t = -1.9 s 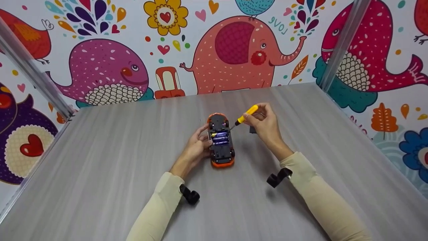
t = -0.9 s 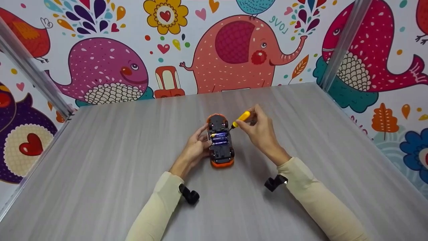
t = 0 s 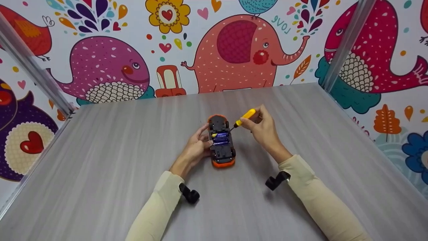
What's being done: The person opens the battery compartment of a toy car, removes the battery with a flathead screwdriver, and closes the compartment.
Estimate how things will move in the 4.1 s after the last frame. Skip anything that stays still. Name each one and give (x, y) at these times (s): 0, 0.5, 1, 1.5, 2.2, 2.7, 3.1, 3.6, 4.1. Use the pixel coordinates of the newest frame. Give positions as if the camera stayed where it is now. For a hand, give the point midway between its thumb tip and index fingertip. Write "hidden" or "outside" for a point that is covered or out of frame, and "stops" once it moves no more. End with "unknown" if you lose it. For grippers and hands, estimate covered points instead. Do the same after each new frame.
yellow-handled screwdriver: (243, 119) (247, 120) (249, 120) (249, 121) (243, 126) (243, 125) (235, 128) (246, 120) (245, 121)
purple AA battery: (220, 135) (220, 135) (219, 134) (218, 132) (219, 146) (215, 139) (213, 138) (218, 135) (219, 136)
right hand: (245, 119) (250, 119) (252, 119) (253, 120) (246, 123) (244, 123) (238, 127) (250, 118) (248, 118)

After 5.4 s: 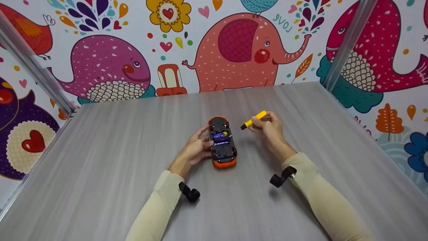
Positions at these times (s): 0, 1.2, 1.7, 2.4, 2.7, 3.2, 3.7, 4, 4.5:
yellow-handled screwdriver: (250, 123) (244, 124) (245, 125) (251, 125) (254, 122) (276, 110) (292, 116) (295, 121) (295, 128)
right hand: (255, 120) (245, 121) (245, 123) (255, 123) (259, 119) (281, 107) (296, 113) (300, 117) (297, 124)

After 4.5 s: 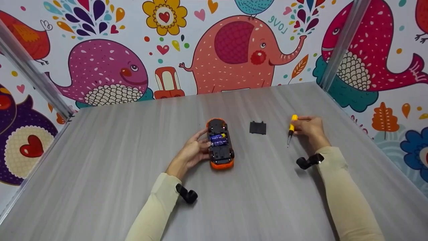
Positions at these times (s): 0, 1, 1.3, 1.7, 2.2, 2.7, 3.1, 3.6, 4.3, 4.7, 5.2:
orange toy car: (220, 144) (220, 145) (223, 146) (226, 149) (230, 154) (230, 156) (229, 149) (229, 136) (230, 133) (228, 132) (225, 135)
purple AA battery: (220, 143) (220, 144) (222, 146) (225, 149) (229, 154) (230, 156) (228, 148) (227, 136) (227, 132) (224, 130) (221, 133)
purple AA battery: (219, 140) (220, 141) (223, 142) (226, 146) (230, 151) (231, 153) (230, 146) (230, 134) (230, 131) (228, 130) (225, 133)
purple AA battery: (218, 137) (220, 138) (224, 139) (228, 143) (232, 147) (233, 149) (232, 142) (234, 131) (234, 128) (232, 128) (229, 131)
left hand: (210, 139) (211, 139) (214, 140) (218, 143) (223, 146) (224, 147) (219, 139) (210, 132) (210, 134) stops
right hand: (294, 124) (287, 116) (265, 116) (249, 124) (244, 129) (240, 134) (243, 129) (250, 123) (251, 123) (251, 125) (249, 128)

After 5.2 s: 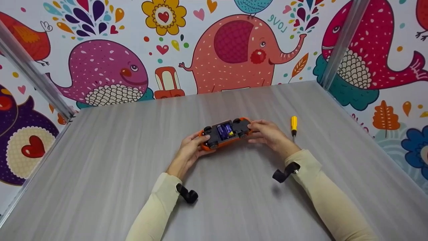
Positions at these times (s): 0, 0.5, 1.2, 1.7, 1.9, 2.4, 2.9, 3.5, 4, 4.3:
orange toy car: (225, 135) (227, 136) (228, 140) (228, 144) (228, 144) (228, 144) (228, 144) (227, 143) (226, 141) (224, 141)
purple AA battery: (221, 133) (223, 134) (227, 138) (229, 140) (229, 140) (230, 141) (229, 141) (228, 142) (228, 140) (232, 135)
purple AA battery: (225, 132) (227, 134) (232, 136) (233, 139) (234, 139) (233, 140) hidden hidden hidden hidden
purple AA battery: (229, 131) (231, 133) (236, 136) (238, 139) (238, 139) (237, 140) hidden hidden hidden hidden
left hand: (208, 136) (209, 137) (214, 140) (216, 141) (216, 141) (215, 141) (216, 142) (214, 141) (212, 140) (210, 139)
right hand: (249, 127) (245, 123) (229, 138) (227, 143) (228, 143) (228, 145) (228, 145) (227, 152) (225, 144) (230, 135)

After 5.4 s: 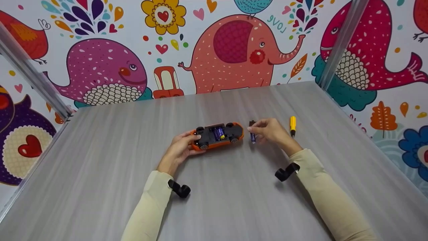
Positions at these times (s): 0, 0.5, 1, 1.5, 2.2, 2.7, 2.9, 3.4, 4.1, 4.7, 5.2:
orange toy car: (217, 137) (219, 138) (221, 139) (223, 140) (224, 143) (223, 145) (224, 145) (223, 145) (222, 145) (224, 144) (227, 145)
purple AA battery: (253, 137) (258, 142) stops
purple AA battery: (217, 135) (219, 136) (221, 137) (223, 138) (227, 141) (227, 142) (228, 142) (227, 142) (227, 146) (229, 140) (249, 128)
purple AA battery: (221, 134) (223, 135) (225, 137) (228, 137) (231, 140) hidden hidden hidden hidden hidden (231, 142)
left hand: (199, 137) (201, 137) (203, 138) (205, 139) (209, 141) stops
right hand: (250, 132) (254, 139) (253, 132) (236, 130) (226, 144) (225, 145) (225, 145) (226, 145) (225, 154) (227, 144) (245, 128)

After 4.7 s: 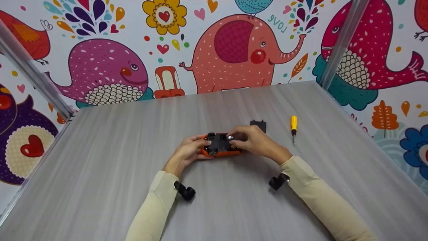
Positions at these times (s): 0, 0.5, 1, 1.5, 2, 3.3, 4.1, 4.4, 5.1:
purple AA battery: (230, 139) (250, 128) (269, 132) (269, 140) (268, 140) hidden hidden hidden hidden
right hand: (228, 143) (246, 128) (266, 129) (266, 138) (265, 138) (233, 143) (230, 144) (230, 144) (230, 149)

